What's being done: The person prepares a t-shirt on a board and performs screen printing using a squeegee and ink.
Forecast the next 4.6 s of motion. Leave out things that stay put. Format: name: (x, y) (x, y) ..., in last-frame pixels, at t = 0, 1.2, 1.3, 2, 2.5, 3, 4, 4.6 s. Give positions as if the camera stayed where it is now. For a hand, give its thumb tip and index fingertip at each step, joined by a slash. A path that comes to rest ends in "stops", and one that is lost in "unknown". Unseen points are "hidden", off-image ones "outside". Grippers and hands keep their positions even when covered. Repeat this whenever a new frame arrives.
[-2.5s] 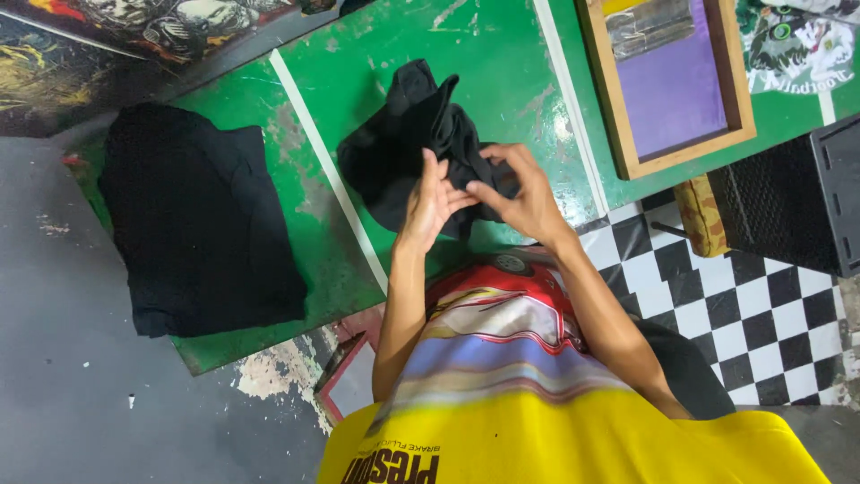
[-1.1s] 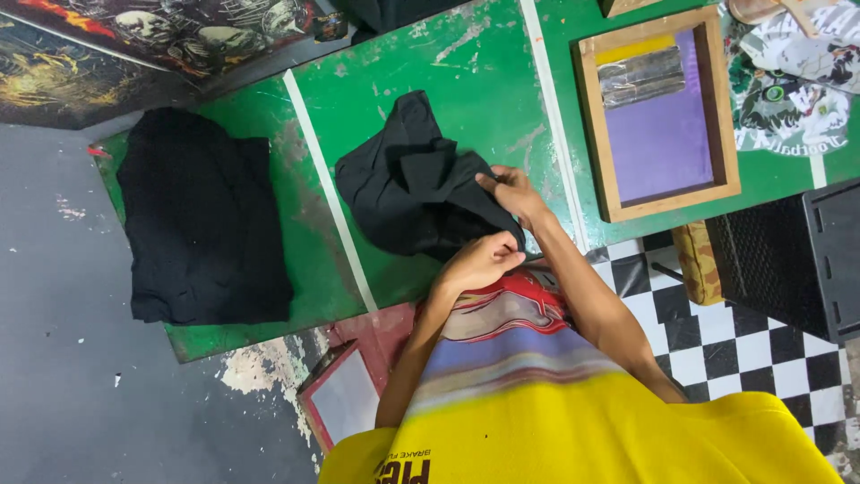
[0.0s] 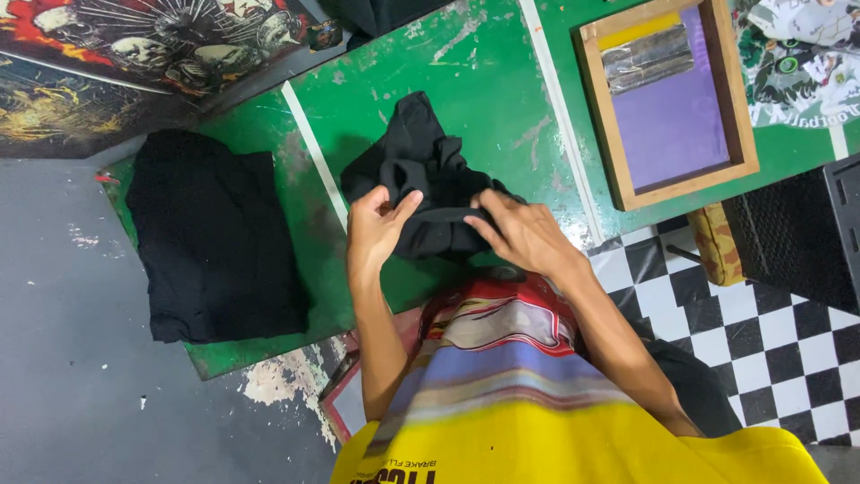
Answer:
left hand: (416, 194)/(387, 219) (439, 200)/(429, 224) (432, 200)/(426, 205) (434, 232)/(429, 222) (468, 228)/(456, 221) (478, 243)/(458, 236) (469, 246)/(461, 224) (468, 249)/(457, 241)
right hand: (469, 224)/(475, 208) (447, 224)/(459, 214) (451, 220)/(475, 217) (461, 238)/(463, 231) (480, 222)/(484, 223) (483, 226)/(486, 230) (482, 244)/(484, 243) (481, 238)/(484, 238)

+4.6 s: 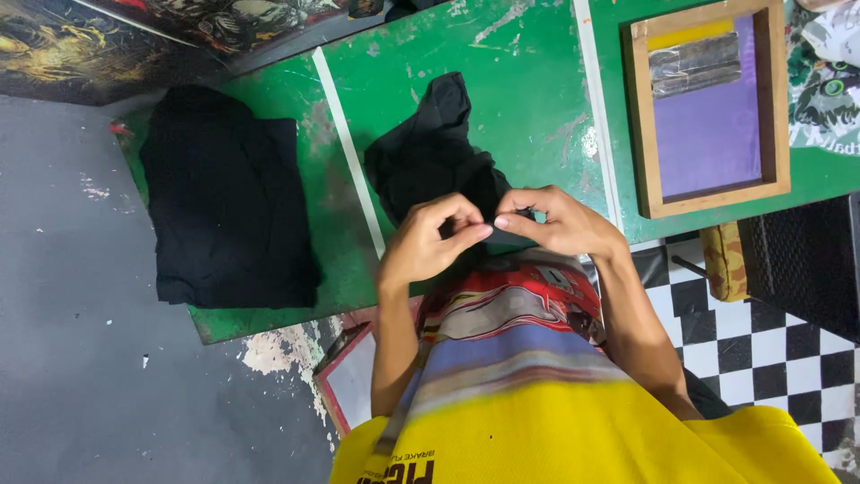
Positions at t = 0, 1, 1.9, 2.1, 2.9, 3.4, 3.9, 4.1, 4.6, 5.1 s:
black t-shirt: (438, 167) (455, 184) (447, 184) (461, 188) (461, 192) (451, 177) (458, 189) (461, 195) (467, 204) (448, 190)
left hand: (486, 232)/(475, 223) (461, 255)/(454, 257) (449, 257)/(439, 263) (438, 262)/(429, 266) (428, 271)/(421, 270) (463, 253)/(459, 248) (457, 264)/(445, 264) (445, 264)/(434, 264) (439, 276)/(423, 269) (473, 266)/(463, 259)
right hand: (501, 222)/(503, 223) (585, 143)/(588, 145) (513, 218)/(514, 210) (560, 161)/(566, 158) (571, 208)/(575, 205) (465, 263)/(460, 238) (508, 253)/(506, 245) (537, 234)/(537, 229) (577, 196)/(577, 188) (489, 261)/(486, 251)

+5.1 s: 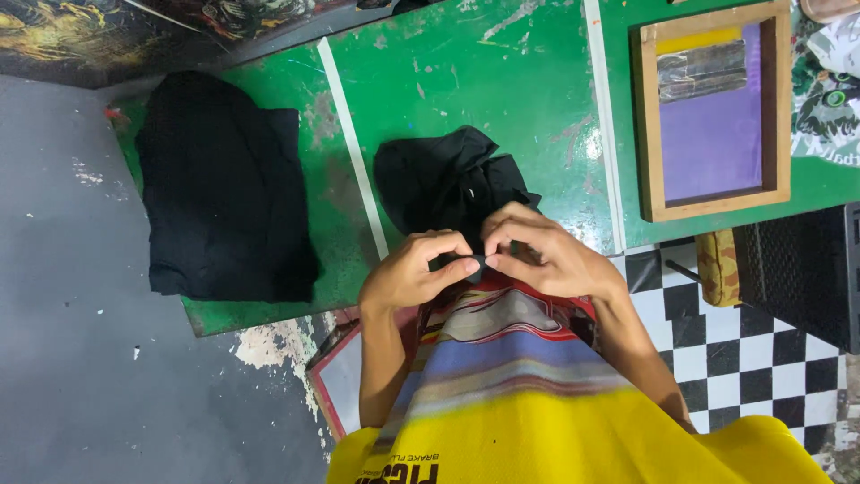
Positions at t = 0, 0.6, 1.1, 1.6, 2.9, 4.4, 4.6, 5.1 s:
black t-shirt: (451, 188) (471, 207) (452, 188) (462, 195) (488, 209) (459, 195) (472, 204) (500, 180)
left hand: (475, 265)/(464, 259) (473, 281)/(446, 282) (488, 243)/(471, 242) (471, 249)/(456, 253) (451, 263)/(429, 270) (479, 230)/(471, 232) (477, 237)/(455, 245) (429, 224)/(432, 226)
right hand: (490, 261)/(488, 251) (559, 229)/(563, 227) (499, 268)/(489, 203) (508, 248)/(512, 239) (613, 160)/(625, 157) (493, 226)/(495, 214) (536, 181)/(543, 174) (597, 155)/(647, 117)

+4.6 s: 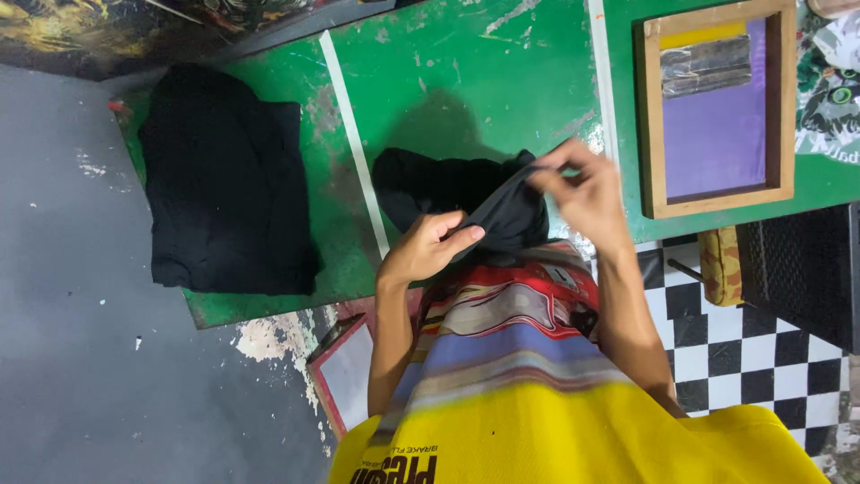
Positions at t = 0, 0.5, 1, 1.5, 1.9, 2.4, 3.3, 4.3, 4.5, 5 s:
black t-shirt: (470, 199) (500, 175) (480, 203) (507, 228) (496, 239) (501, 244) (515, 222) (531, 223) (548, 239) (520, 246)
left hand: (476, 233)/(454, 241) (428, 220)/(432, 221) (425, 202)/(400, 196) (467, 215)/(460, 189) (457, 234)/(446, 211) (464, 242)/(454, 230) (381, 263)/(378, 249) (400, 278)/(399, 255) (373, 291)/(370, 272) (387, 281)/(387, 264)
right hand: (535, 175)/(541, 168) (597, 149)/(647, 110) (483, 216)/(517, 217) (503, 192)/(499, 191) (500, 215)/(497, 217) (536, 254)/(541, 252) (654, 175)/(650, 170) (678, 182)/(677, 168) (737, 180)/(737, 174) (659, 209)/(628, 195)

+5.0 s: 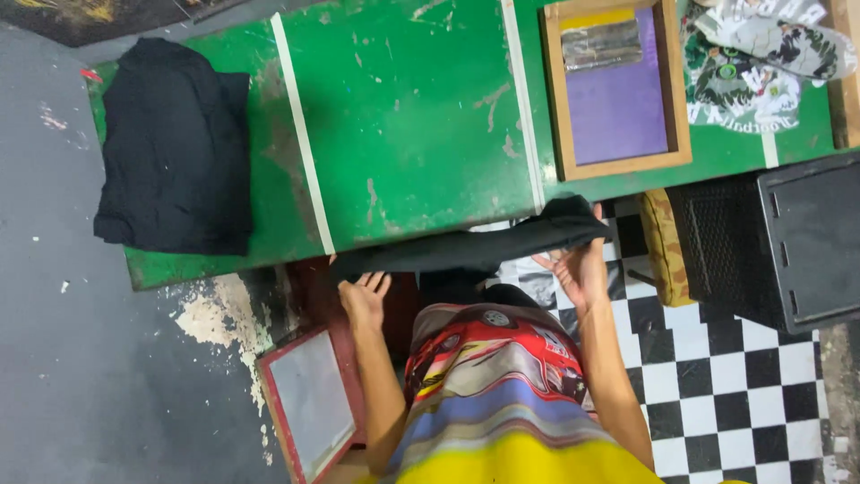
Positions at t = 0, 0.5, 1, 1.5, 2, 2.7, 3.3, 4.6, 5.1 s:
black t-shirt: (473, 247) (484, 203) (459, 129) (452, 125) (458, 121) (434, 125) (422, 116) (450, 105) (450, 120)
left hand: (342, 275)/(344, 258) (265, 220)/(250, 204) (391, 113)/(363, 91) (393, 88)/(369, 67) (379, 192)/(369, 194) (360, 210)/(358, 216) (347, 221)/(340, 220) (373, 212)/(358, 212) (358, 219)/(363, 221)
right hand: (600, 219)/(575, 206) (694, 133)/(694, 104) (519, 115)/(544, 83) (478, 87)/(497, 48) (389, 37)/(391, 34) (350, 23)/(346, 8) (314, 12)/outside (549, 167)/(569, 150) (581, 182)/(583, 184)

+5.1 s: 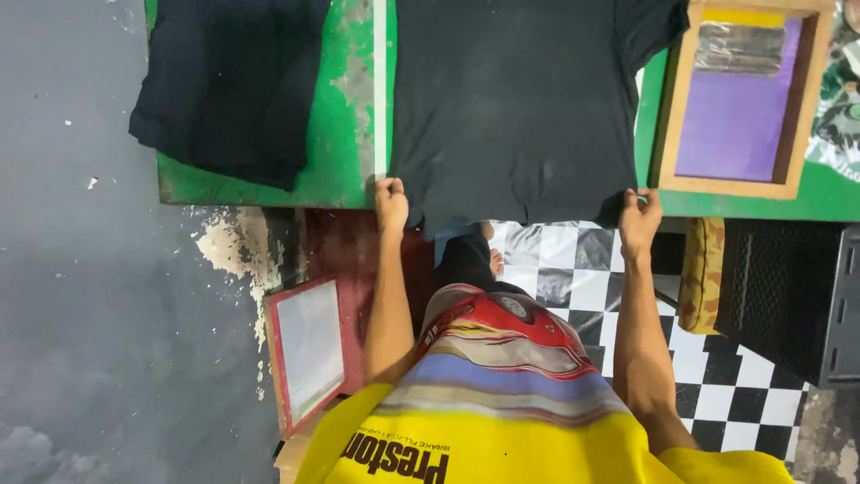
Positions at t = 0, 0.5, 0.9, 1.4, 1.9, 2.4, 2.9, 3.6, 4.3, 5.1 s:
black t-shirt: (513, 94) (545, 86) (559, 111) (575, 110) (559, 86) (512, 86) (503, 92) (498, 92) (513, 90) (524, 114)
left hand: (395, 178)/(399, 181) (436, 185)/(410, 166) (592, 15)/(589, 8) outside outside (421, 175)/(400, 167) (406, 170)/(392, 169) (415, 175)/(412, 183) (452, 135)/(439, 107) (483, 52)/(468, 21)
right hand: (632, 189)/(634, 192) (613, 202)/(637, 204) (611, 240)/(619, 248) (620, 253)/(611, 259) (624, 251)/(615, 261) (587, 190)/(604, 194) (600, 181)/(606, 190) (577, 200)/(573, 212) (607, 123)/(611, 125) (625, 84)/(615, 94)

